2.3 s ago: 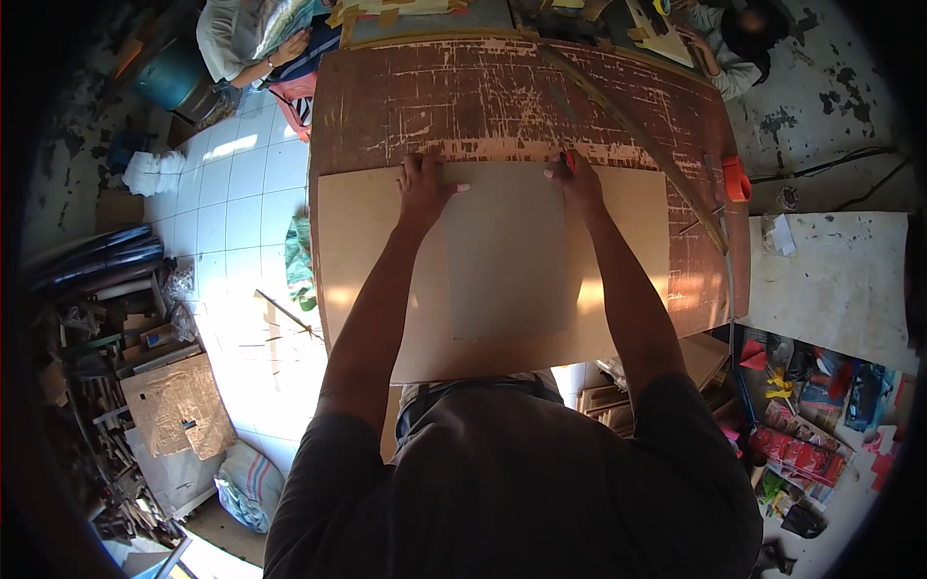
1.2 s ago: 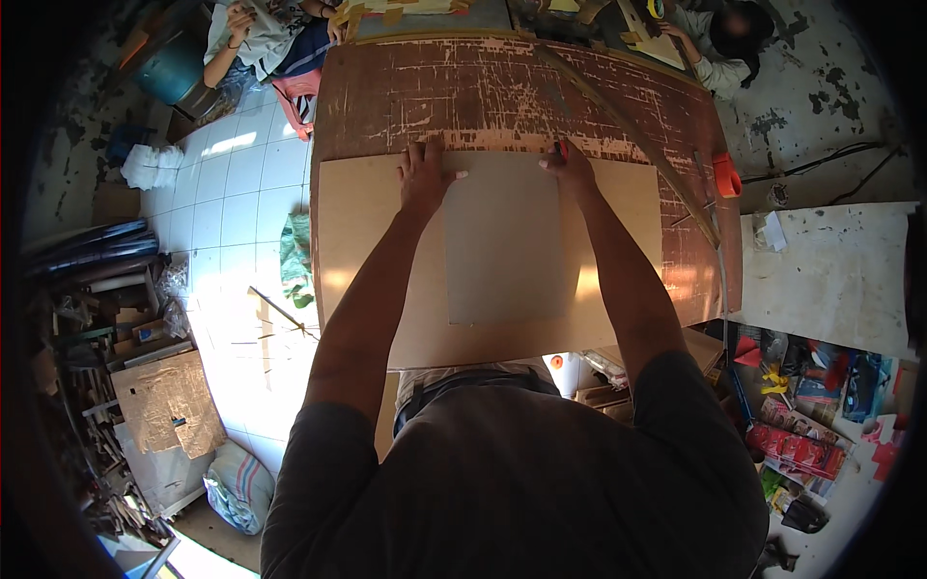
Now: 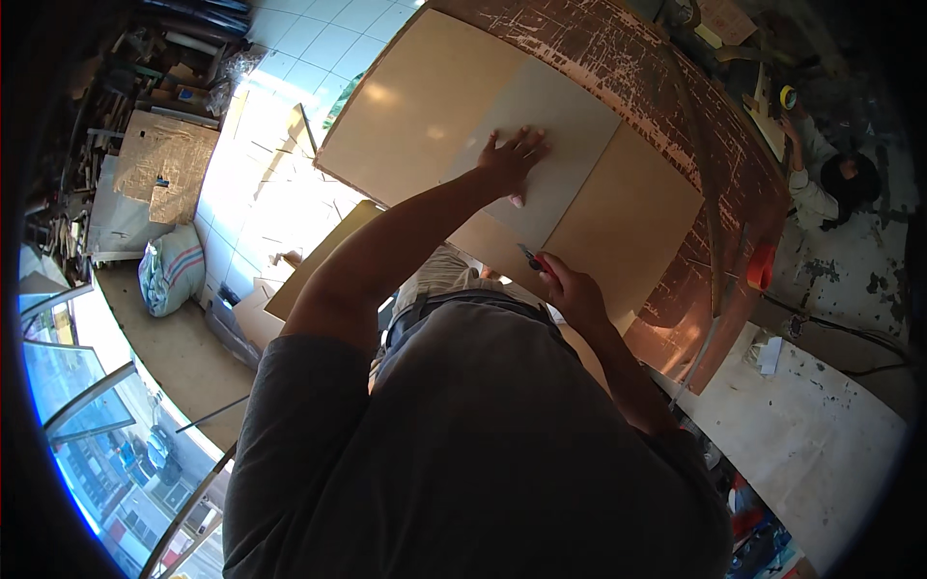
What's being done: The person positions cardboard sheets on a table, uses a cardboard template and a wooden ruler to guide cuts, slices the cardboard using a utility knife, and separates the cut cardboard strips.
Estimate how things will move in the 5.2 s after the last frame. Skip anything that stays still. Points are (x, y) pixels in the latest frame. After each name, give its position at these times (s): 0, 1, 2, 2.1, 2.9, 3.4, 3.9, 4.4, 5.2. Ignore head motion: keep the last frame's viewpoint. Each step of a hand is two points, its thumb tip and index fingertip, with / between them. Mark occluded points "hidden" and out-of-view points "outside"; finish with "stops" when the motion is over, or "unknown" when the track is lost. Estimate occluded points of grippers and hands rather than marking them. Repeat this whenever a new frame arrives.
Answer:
small grey cardboard template: (547, 156) (547, 156) (547, 156) (547, 156) (532, 137) (418, 60) (406, 55) (413, 57) (421, 61)
red utility knife: (537, 263) (513, 224) (517, 224) (516, 223) (609, 178) (520, 121) (529, 74) stops
left hand: (512, 205)/(551, 146) (514, 197)/(551, 143) (518, 199)/(555, 142) (518, 199)/(555, 142) (474, 156)/(464, 132) (387, 110)/(375, 89) (408, 39)/(406, 26) (433, 26)/(438, 15) (435, 28)/(434, 19)
right hand: (547, 273)/(547, 247) (540, 247)/(514, 220) (546, 245)/(518, 219) (547, 246)/(520, 220) (590, 183)/(588, 176) (498, 124)/(496, 125) (531, 77)/(535, 67) stops

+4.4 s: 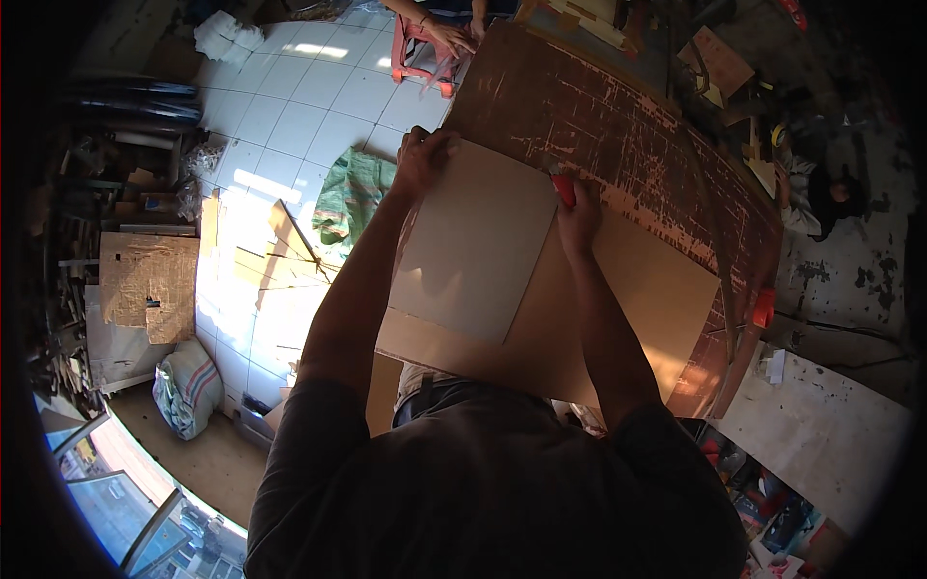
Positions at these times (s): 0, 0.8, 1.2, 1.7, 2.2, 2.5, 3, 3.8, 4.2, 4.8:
small grey cardboard template: (472, 236) (479, 239) (478, 241) (475, 243) (489, 250) stops
red utility knife: (562, 188) (562, 189) (559, 187) (557, 183) (551, 182) (548, 176) (601, 258) (529, 379) (462, 337) (455, 323)
left hand: (454, 147)/(455, 131) (455, 148)/(450, 134) (453, 149)/(450, 133) (452, 151)/(445, 133) (454, 252)/(445, 218) (460, 286)/(454, 244) (443, 297)/(446, 235) (447, 290)/(468, 217) (450, 295)/(482, 227) (456, 291)/(486, 224)
right hand: (559, 192)/(568, 179) (560, 195)/(569, 182) (559, 191)/(570, 181) (557, 189)/(569, 180) (549, 182)/(564, 181) (549, 183)/(562, 176) (595, 255)/(585, 248) (541, 386)/(523, 367) (488, 350)/(461, 332) (482, 337)/(451, 314)

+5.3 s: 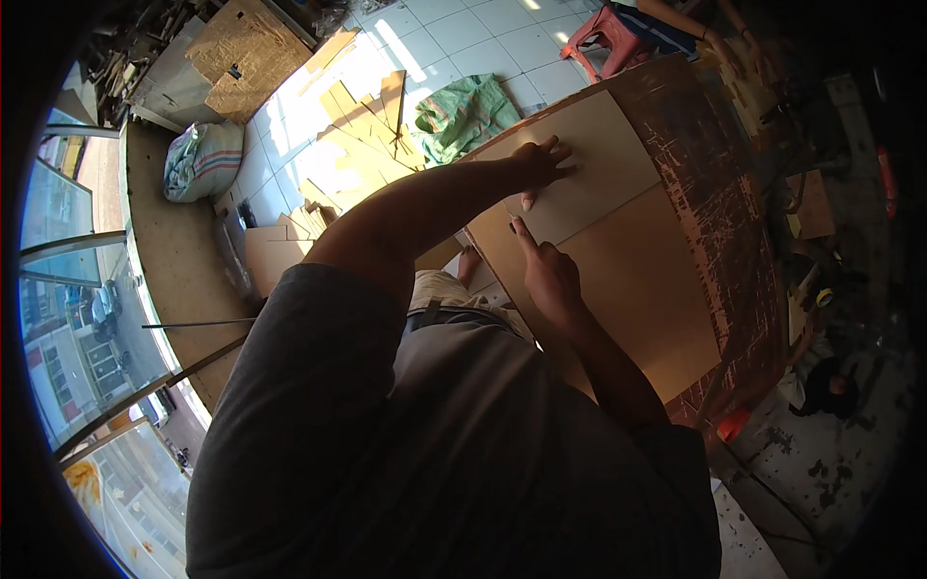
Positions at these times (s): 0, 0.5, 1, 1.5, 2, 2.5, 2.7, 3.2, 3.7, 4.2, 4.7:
small grey cardboard template: (585, 168) (585, 168) (585, 168) (585, 168) (600, 231) (618, 288) (615, 286) (617, 287) (665, 337) (738, 361) (730, 354)
red utility knife: (516, 226) (510, 218) (520, 232) (589, 329) (642, 320) (634, 348) (623, 338) (621, 329) (662, 401) (727, 414) (729, 400)
left hand: (520, 203)/(582, 171) (519, 204)/(580, 170) (519, 202)/(580, 171) (527, 203)/(569, 160) (565, 297)/(595, 261) (541, 262)/(544, 235) (532, 269)/(531, 243) (536, 272)/(535, 273) (571, 291)/(570, 291) (524, 255)/(525, 250) (498, 328)/(496, 323)
right hand: (534, 260)/(521, 218) (522, 245)/(514, 207) (536, 262)/(526, 227) (585, 334)/(586, 327) (629, 324)/(623, 312) (621, 351)/(618, 340) (613, 338)/(612, 330) (610, 330)/(613, 323) (648, 396)/(647, 391) (726, 398)/(732, 399) (722, 392)/(728, 391)

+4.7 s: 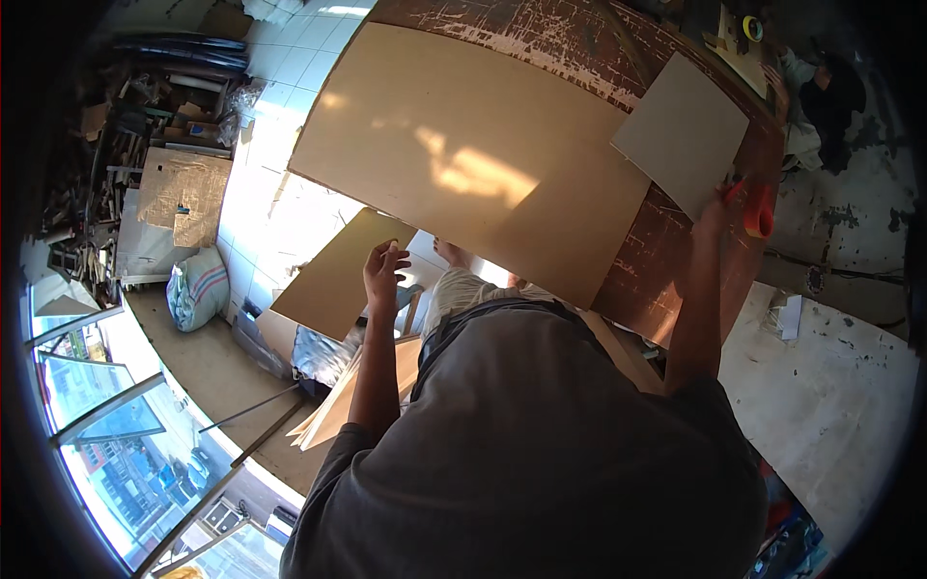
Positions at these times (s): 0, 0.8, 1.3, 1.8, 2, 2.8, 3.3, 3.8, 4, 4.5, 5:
small grey cardboard template: (684, 135) (603, 185) (587, 198) (586, 197) (586, 197) (595, 186) (617, 180) (716, 136) stops
red utility knife: (731, 188) (645, 223) (623, 228) (625, 227) (628, 226) (642, 224) (681, 216) (739, 184) (735, 179) (689, 206) (647, 229)
left hand: (392, 244)/(397, 244) (502, 247)/(499, 219) (513, 240)/(510, 201) (516, 235)/(511, 196) (515, 234)/(509, 195) (514, 232)/(513, 201) (521, 240)/(525, 208) (509, 246)/(512, 218) (507, 246)/(509, 218) (508, 248)/(513, 217) (501, 231)/(513, 211)
right hand: (717, 185)/(724, 180) (635, 227)/(642, 225) (619, 235)/(626, 225) (619, 233)/(628, 222) (619, 232)/(628, 221) (626, 231)/(632, 223) (662, 223)/(665, 214) (726, 179)/(732, 178) (722, 174)/(730, 174) (678, 206)/(685, 202) (623, 227)/(652, 216)

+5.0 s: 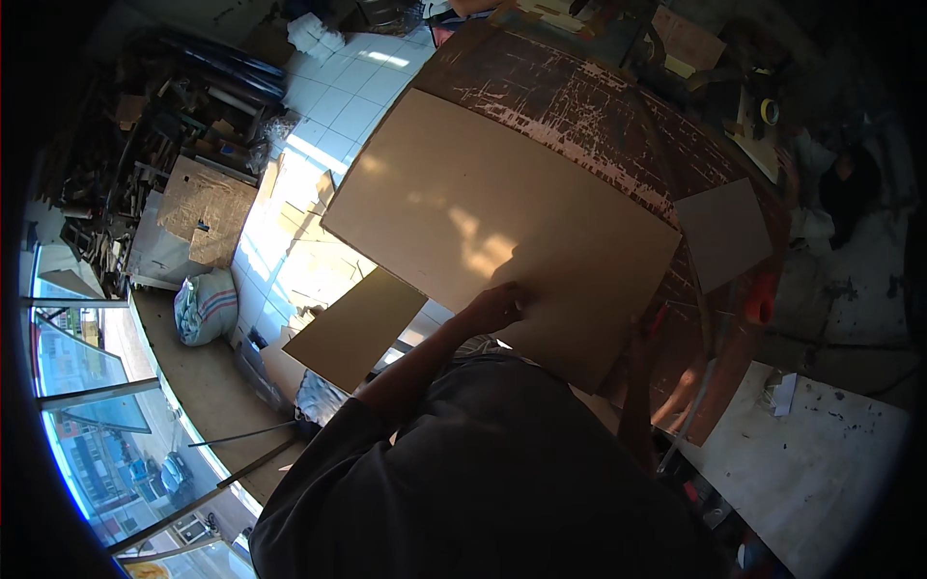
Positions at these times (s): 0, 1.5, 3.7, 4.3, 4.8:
red utility knife: (656, 320) (720, 294) (611, 345) (613, 340) (619, 343)
long wooden ruler: (669, 181) (669, 181) (498, 291) stops
left hand: (521, 314)/(534, 296) (442, 313)/(407, 294) (461, 273)/(415, 259) stops
right hand: (634, 317)/(662, 307) (698, 311)/(720, 306) (600, 353)/(610, 342) (599, 354)/(614, 341) (603, 354)/(618, 349)

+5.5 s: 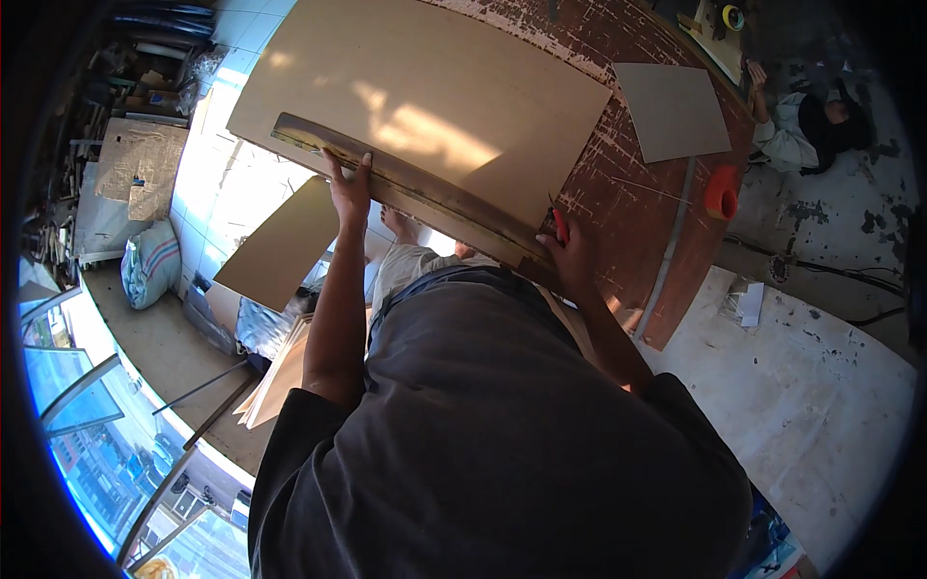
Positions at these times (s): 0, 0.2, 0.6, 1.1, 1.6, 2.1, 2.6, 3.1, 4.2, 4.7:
red utility knife: (559, 223) (558, 218) (564, 219) (566, 217) (568, 218) (568, 220) (571, 222) (571, 228) (550, 200) (407, 143)
left hand: (369, 157)/(324, 151) (370, 158)/(323, 152) (373, 157)/(324, 151) (376, 158)/(327, 150) (377, 157)/(328, 151) (379, 158)/(327, 151) (380, 161)/(330, 154) (380, 165)/(329, 157) (446, 203)/(375, 164) (454, 199)/(382, 162)
right hand: (540, 235)/(555, 228) (539, 238)/(559, 233) (542, 236)/(566, 234) (542, 236)/(568, 235) (543, 237)/(569, 235) (545, 238)/(570, 236) (548, 241)/(574, 239) (547, 244)/(572, 243) (537, 204)/(541, 203) (410, 153)/(422, 144)

